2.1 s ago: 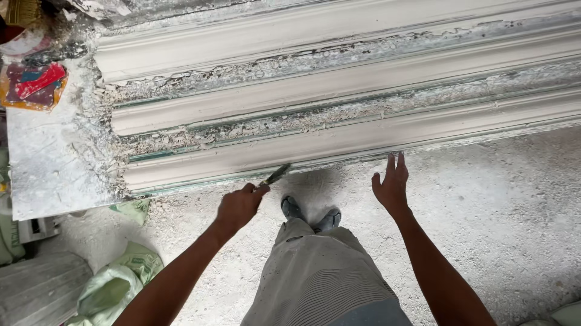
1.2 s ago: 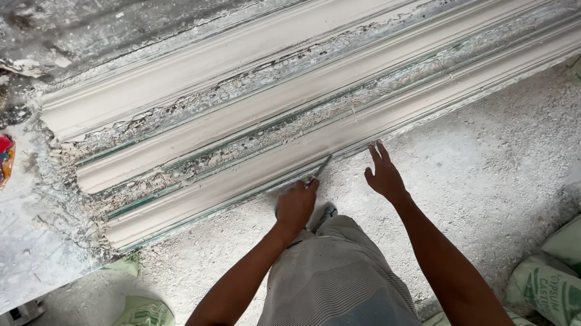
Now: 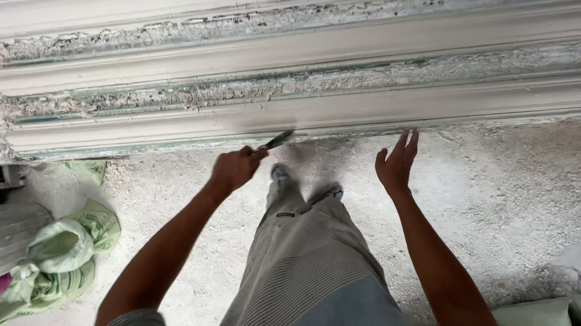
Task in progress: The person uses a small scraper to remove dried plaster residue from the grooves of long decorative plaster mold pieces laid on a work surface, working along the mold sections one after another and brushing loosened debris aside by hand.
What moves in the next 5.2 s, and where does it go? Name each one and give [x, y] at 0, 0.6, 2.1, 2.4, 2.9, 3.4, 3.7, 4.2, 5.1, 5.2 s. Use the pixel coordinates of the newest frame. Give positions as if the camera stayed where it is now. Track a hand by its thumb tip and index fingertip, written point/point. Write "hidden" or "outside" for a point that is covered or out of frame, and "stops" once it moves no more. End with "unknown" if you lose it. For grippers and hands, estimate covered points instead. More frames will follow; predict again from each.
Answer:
small metal scraper: [274, 142] [340, 148] [368, 141] [358, 146] [390, 144] [417, 141] [437, 140] [446, 139] [465, 128] [477, 127]
left hand: [261, 161]/[268, 150] [323, 168]/[333, 157] [350, 158]/[357, 149] [347, 164]/[352, 155] [375, 163]/[384, 154] [398, 162]/[408, 152] [420, 160]/[431, 150] [427, 159]/[438, 148] [449, 145]/[455, 136] [458, 145]/[464, 137]
right hand: [382, 148]/[406, 127] [389, 163]/[410, 139] [489, 127]/[511, 108] [496, 129]/[517, 111] [492, 130]/[520, 107] [494, 133]/[516, 106] [498, 135]/[518, 107] [512, 144]/[516, 111] [550, 118]/[568, 93] [543, 118]/[560, 94]

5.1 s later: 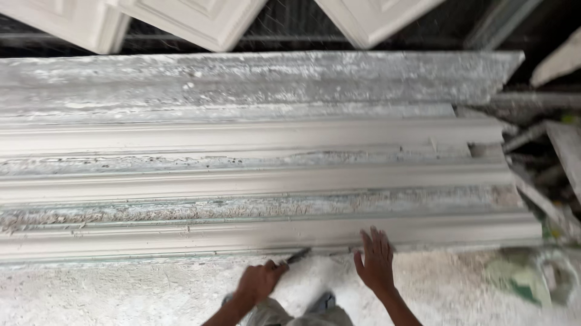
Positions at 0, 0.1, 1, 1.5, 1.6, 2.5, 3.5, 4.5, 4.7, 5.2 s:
small metal scraper: [294, 258] [303, 258] [332, 263] [347, 262] [341, 263] [337, 265] [332, 264] [340, 259] [382, 255] [416, 262]
long white plaster cornice mold with green edges: [254, 238] [254, 238] [254, 238] [254, 238] [254, 238] [254, 238] [296, 232] [310, 236] stops
left hand: [278, 274]/[287, 266] [286, 275]/[295, 266] [312, 283]/[323, 268] [330, 284]/[338, 271] [325, 284]/[333, 273] [323, 283]/[328, 264] [312, 282]/[321, 270] [326, 270]/[337, 260] [355, 265]/[370, 257] [396, 270]/[407, 260]
right hand: [357, 252]/[363, 232] [358, 251]/[363, 231] [377, 263]/[376, 239] [387, 265]/[383, 242] [389, 266]/[385, 243] [491, 242]/[484, 245] [492, 225]/[491, 234] [433, 272]/[445, 251] [430, 266]/[444, 247] [429, 275]/[437, 262]

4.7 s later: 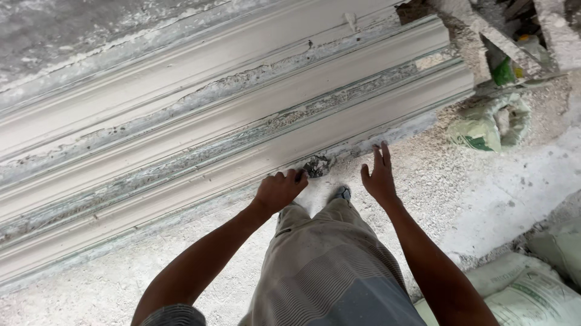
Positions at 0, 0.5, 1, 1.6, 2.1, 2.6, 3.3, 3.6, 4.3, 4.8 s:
small metal scraper: [312, 168] [346, 164] [266, 183] [272, 180] [311, 167] [343, 154] [346, 150] [343, 154] [362, 144] [390, 132]
left hand: [289, 186]/[301, 174] [328, 178]/[337, 166] [253, 206]/[259, 197] [264, 203]/[268, 193] [303, 186]/[306, 176] [334, 172]/[337, 163] [334, 169]/[338, 165] [326, 174]/[331, 168] [354, 168]/[355, 158] [382, 156]/[384, 147]
right hand: [362, 163]/[373, 140] [362, 172]/[370, 155] [372, 170]/[379, 153] [360, 146]/[380, 118] [371, 148]/[380, 121] [379, 150]/[380, 124] [384, 154]/[378, 127] [386, 153]/[376, 129] [441, 127]/[457, 104] [446, 97]/[451, 85]

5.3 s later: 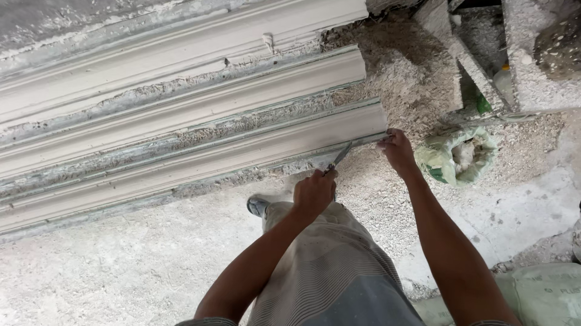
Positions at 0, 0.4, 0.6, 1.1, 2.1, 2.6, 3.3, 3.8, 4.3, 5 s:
small metal scraper: [340, 158] [365, 153] [340, 160] [372, 150] [341, 113] [346, 110] [239, 205] [117, 283] [78, 294] outside
long white plaster cornice mold with green edges: [195, 167] [195, 167] [195, 167] [195, 167] [197, 170] [198, 178] [22, 202] stops
left hand: [329, 182]/[331, 173] [352, 175]/[355, 169] [340, 182]/[341, 173] [359, 175]/[357, 172] [332, 124]/[334, 109] [333, 126]/[335, 108] [245, 225]/[233, 211] [133, 291]/[120, 290] [80, 294]/[86, 293] outside
right hand: [375, 139]/[380, 127] [378, 139]/[378, 127] [386, 139]/[378, 129] [377, 138]/[376, 132] [405, 130]/[383, 118] [403, 125]/[383, 119] [317, 183]/[323, 189] [157, 243]/[168, 237] [75, 290]/[75, 281] outside

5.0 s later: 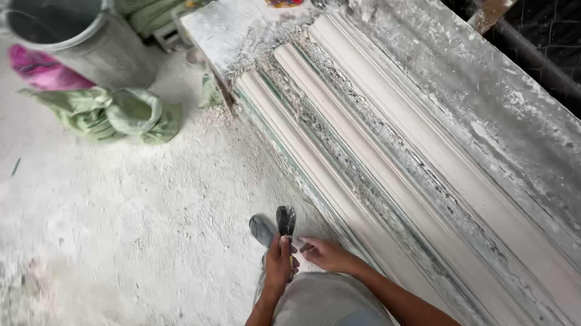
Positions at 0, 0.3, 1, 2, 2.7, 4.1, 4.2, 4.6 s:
small metal scraper: [286, 229] [258, 165] [327, 148] [315, 77] [317, 101] [316, 103] [340, 132] [318, 105]
left hand: [286, 243]/[289, 246] [259, 180]/[254, 175] [316, 156]/[319, 150] [301, 65]/[313, 71] [296, 78]/[313, 97] [301, 91]/[316, 98] [325, 123]/[327, 123] [302, 92]/[316, 96]
right hand: [304, 259]/[299, 242] [307, 204]/[308, 206] [341, 165]/[341, 169] [351, 201]/[368, 196] [348, 205]/[366, 197] [355, 205]/[373, 200] stops

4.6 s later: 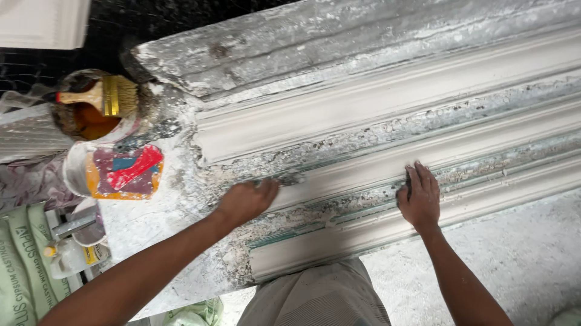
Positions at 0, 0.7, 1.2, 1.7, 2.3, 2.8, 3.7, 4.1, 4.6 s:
small metal scraper: [285, 180] [255, 179] [370, 149] [357, 154] [400, 144] [358, 155] [356, 152] [373, 145] [370, 143]
left hand: [262, 192]/[274, 179] [243, 190]/[246, 179] [361, 159]/[355, 154] [341, 161]/[349, 155] [386, 149]/[396, 142] [353, 159]/[349, 159] [343, 160]/[345, 153] [356, 154]/[362, 145] [351, 153]/[359, 146]
right hand: [406, 187]/[409, 167] [405, 189]/[409, 169] [407, 190]/[407, 169] [404, 194]/[406, 173] [406, 194]/[407, 171] [402, 195]/[403, 171] [394, 193]/[397, 174] [396, 195]/[399, 173] [479, 163]/[490, 143]

